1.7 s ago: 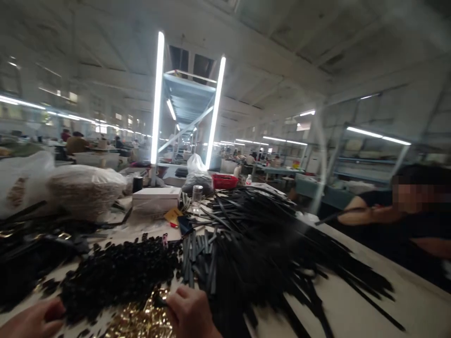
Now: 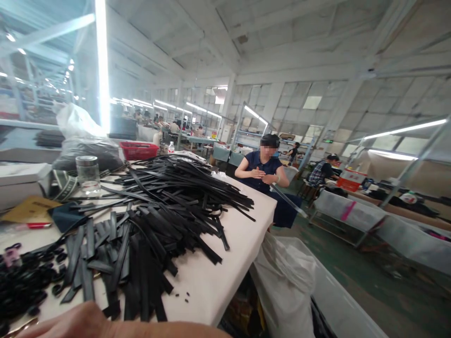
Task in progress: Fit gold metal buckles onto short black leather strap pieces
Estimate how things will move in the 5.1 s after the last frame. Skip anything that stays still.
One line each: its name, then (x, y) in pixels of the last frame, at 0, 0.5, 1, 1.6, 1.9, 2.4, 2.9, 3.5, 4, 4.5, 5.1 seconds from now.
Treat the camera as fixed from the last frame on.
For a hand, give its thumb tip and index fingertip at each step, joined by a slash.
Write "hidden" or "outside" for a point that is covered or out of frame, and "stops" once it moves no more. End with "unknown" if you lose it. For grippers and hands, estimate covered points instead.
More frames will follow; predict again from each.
short black leather strap: hidden hidden outside outside (20, 331) outside outside outside outside outside outside

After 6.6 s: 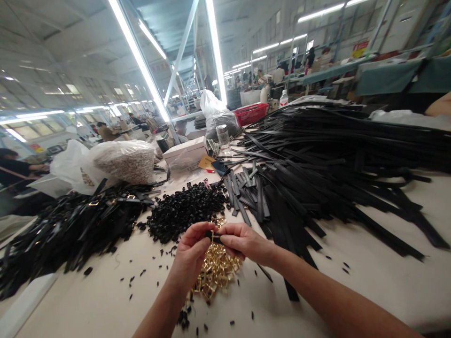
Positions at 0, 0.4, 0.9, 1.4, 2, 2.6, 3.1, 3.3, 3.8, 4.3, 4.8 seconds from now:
short black leather strap: (217, 238) (213, 239) (219, 241) (220, 239) (213, 236) (219, 239) (224, 245) (224, 248) (219, 240) (220, 222) (216, 204)
gold metal buckle: (212, 236) (215, 239) (213, 238) (210, 237) (217, 239) (218, 243) (218, 246) (218, 245) (221, 237) (217, 235) (219, 231)
left hand: (209, 238)/(206, 225) (216, 240)/(214, 235) (218, 244)/(213, 240) (208, 234)/(206, 234) (215, 237)/(214, 235) (217, 241)/(217, 235) (221, 249)/(224, 236) (220, 250)/(219, 244) (220, 241)/(219, 241) (219, 237)/(219, 240) (212, 234)/(214, 235)
right hand: (218, 239)/(220, 244) (221, 241)/(221, 246) (216, 246)/(223, 251) (222, 246)/(224, 252) (222, 242)/(219, 248) (223, 238)/(225, 243) (221, 249)/(227, 255) (221, 249)/(229, 255) (226, 232)/(228, 230) (215, 240)/(210, 234) (219, 230)/(216, 231)

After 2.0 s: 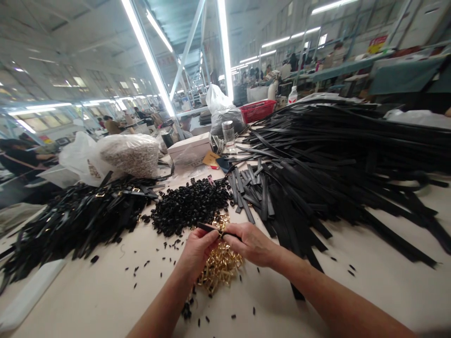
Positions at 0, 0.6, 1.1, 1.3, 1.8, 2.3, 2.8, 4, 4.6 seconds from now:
short black leather strap: (217, 232) (223, 235) (228, 241) (228, 244) (223, 236) (224, 218) (221, 200) (211, 212) (213, 219)
left hand: (219, 232)/(218, 231) (221, 237)/(222, 231) (225, 245)/(228, 232) (224, 246)/(223, 240) (224, 236)/(223, 237) (223, 233)/(223, 236) (216, 229)/(218, 231) (216, 230)/(212, 236) (221, 237)/(220, 230)
right hand: (226, 238)/(223, 244) (227, 234)/(228, 239) (225, 245)/(231, 251) (225, 244)/(233, 251) (231, 228)/(232, 226) (220, 236)/(214, 229) (224, 225)/(220, 227) (222, 231)/(225, 240) (225, 237)/(227, 245)

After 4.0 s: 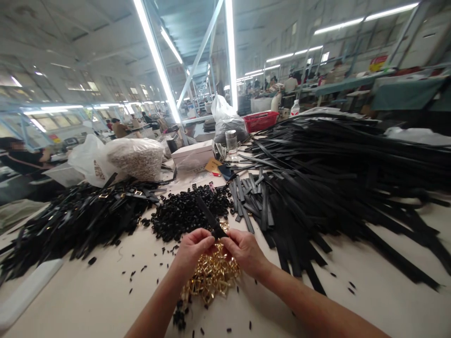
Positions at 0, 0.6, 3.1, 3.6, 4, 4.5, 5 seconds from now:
left hand: (215, 238)/(211, 244) (219, 246)/(219, 238) (42, 192)/(93, 187) unknown
right hand: (221, 239)/(223, 248) (224, 246)/(225, 254) (232, 229)/(228, 220) (231, 229)/(228, 222) unknown

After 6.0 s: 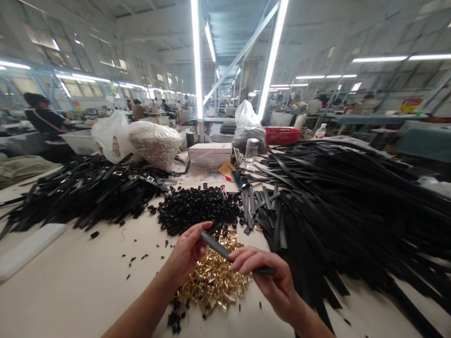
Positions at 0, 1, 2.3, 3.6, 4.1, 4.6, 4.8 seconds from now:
short black leather strap: (233, 256) (230, 249) (237, 251) (231, 246) (236, 253) (232, 260) (238, 252)
left hand: (202, 226)/(209, 224) (217, 237)/(210, 243) (202, 232)/(198, 241) (226, 251)/(219, 253) (232, 260)/(225, 263) (232, 259)/(227, 260) (226, 249)/(220, 249)
right hand: (254, 273)/(244, 279) (245, 253)/(236, 239) (240, 251)/(238, 256) (231, 252)/(231, 248) (233, 258)/(233, 258) (235, 260)/(229, 257) (234, 256)/(236, 253)

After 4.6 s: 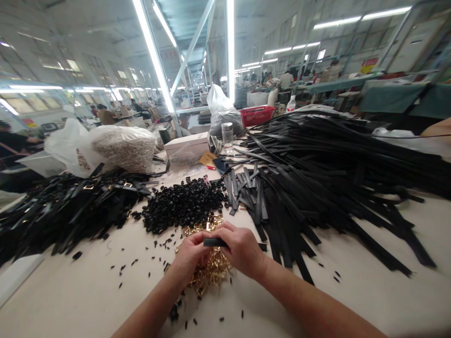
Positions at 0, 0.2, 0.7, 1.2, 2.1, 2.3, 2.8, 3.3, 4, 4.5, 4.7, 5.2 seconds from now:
short black leather strap: (216, 242) (220, 234) (215, 237) (218, 240) (215, 237) (218, 242) (220, 243) (219, 235) (220, 232) (213, 242) (211, 242) (216, 242)
small black keeper loop: (206, 241) (205, 230) (208, 235) (206, 237) (211, 237) hidden hidden hidden hidden hidden hidden hidden
left hand: (216, 241)/(212, 244) (207, 234)/(204, 235) (208, 233)/(204, 235) (207, 235)/(202, 237) (212, 238)/(209, 235) (217, 243)/(214, 239) (211, 240)/(207, 241) (199, 264)/(201, 260) (203, 258)/(203, 260) (203, 234)/(202, 231) (201, 234)/(203, 231) (211, 241)/(211, 233)
right hand: (219, 241)/(213, 240) (216, 238)/(219, 235) (218, 231)/(225, 240) (212, 244)/(211, 236) (217, 238)/(217, 240) (219, 236)/(214, 224) (216, 245)/(221, 248) (222, 235)/(223, 239) (223, 234)/(222, 238) (214, 245)/(212, 249) stops

